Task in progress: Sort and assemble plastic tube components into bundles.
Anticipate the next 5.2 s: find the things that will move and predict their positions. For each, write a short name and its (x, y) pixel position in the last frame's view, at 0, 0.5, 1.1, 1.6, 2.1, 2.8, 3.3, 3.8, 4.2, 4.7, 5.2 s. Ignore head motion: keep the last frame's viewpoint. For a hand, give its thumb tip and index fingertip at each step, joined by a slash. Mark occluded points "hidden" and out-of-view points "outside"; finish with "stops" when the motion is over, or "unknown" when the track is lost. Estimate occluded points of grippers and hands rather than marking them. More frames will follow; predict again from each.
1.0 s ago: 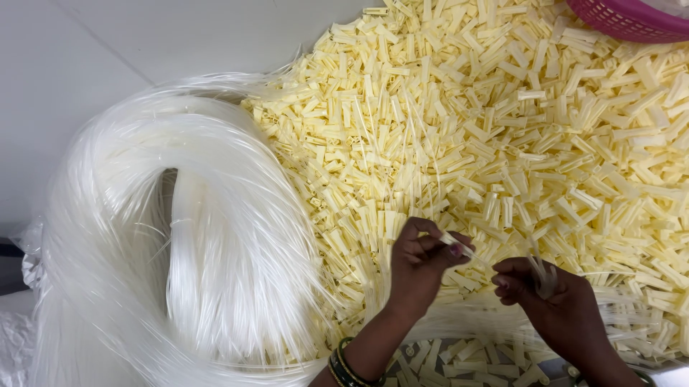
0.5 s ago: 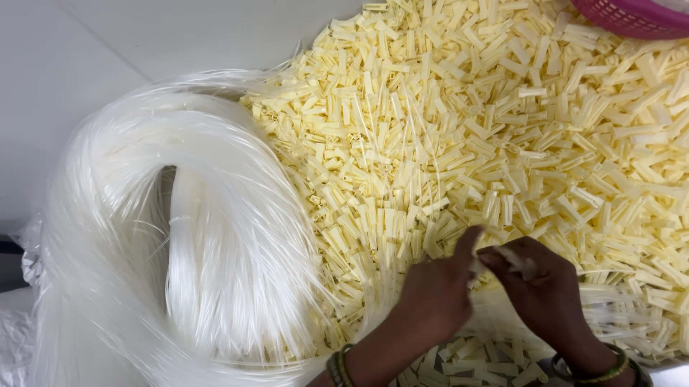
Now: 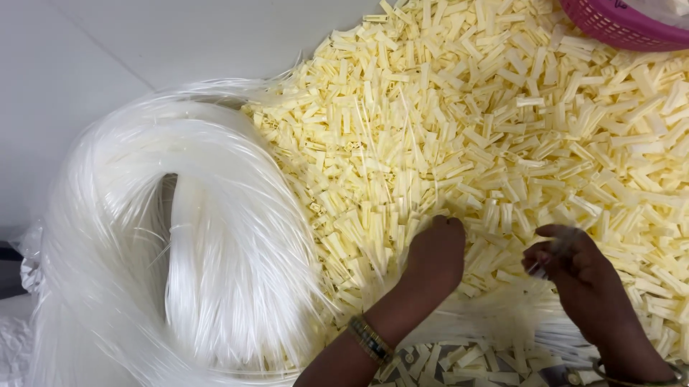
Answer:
bunch of thin clear plastic tubes: (549, 258) (551, 281) (545, 297) (513, 282) (540, 260) (545, 278) (551, 290) (528, 282) (567, 256) (523, 270) (549, 291)
small pale yellow plastic clamp: hidden hidden hidden hidden hidden (444, 232) (443, 236) (476, 263) hidden hidden hidden
left hand: (446, 250)/(451, 231) (458, 244)/(448, 228) (446, 243)/(434, 241) (462, 289)/(459, 224) (450, 250)/(449, 227) (457, 242)/(439, 224) (439, 233)/(427, 233) (482, 272)/(460, 234) (381, 254)/(373, 204) (453, 226)/(457, 211) (445, 250)/(438, 224)
right hand: (544, 252)/(546, 234) (519, 290)/(514, 272) (508, 297)/(509, 286) (502, 277)/(496, 262) (542, 252)/(541, 240) (510, 280)/(510, 264) (509, 286)/(511, 276) (497, 286)/(501, 273) (525, 254)/(515, 252) (525, 265)/(520, 245) (506, 293)/(505, 279)

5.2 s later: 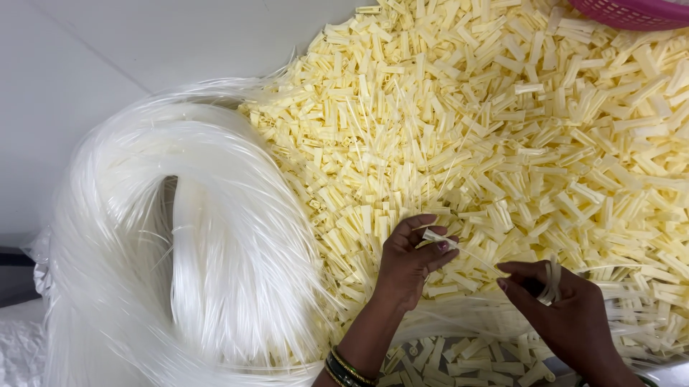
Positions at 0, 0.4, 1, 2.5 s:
bunch of thin clear plastic tubes: (552, 284) (554, 300) (542, 273) (522, 284)
left hand: (444, 245)/(436, 219) (439, 242)/(442, 223) (427, 292)/(432, 222) (469, 264)/(451, 249)
right hand: (508, 287)/(507, 273) (503, 291)/(506, 281) (508, 263)/(503, 256) (492, 288)/(496, 282)

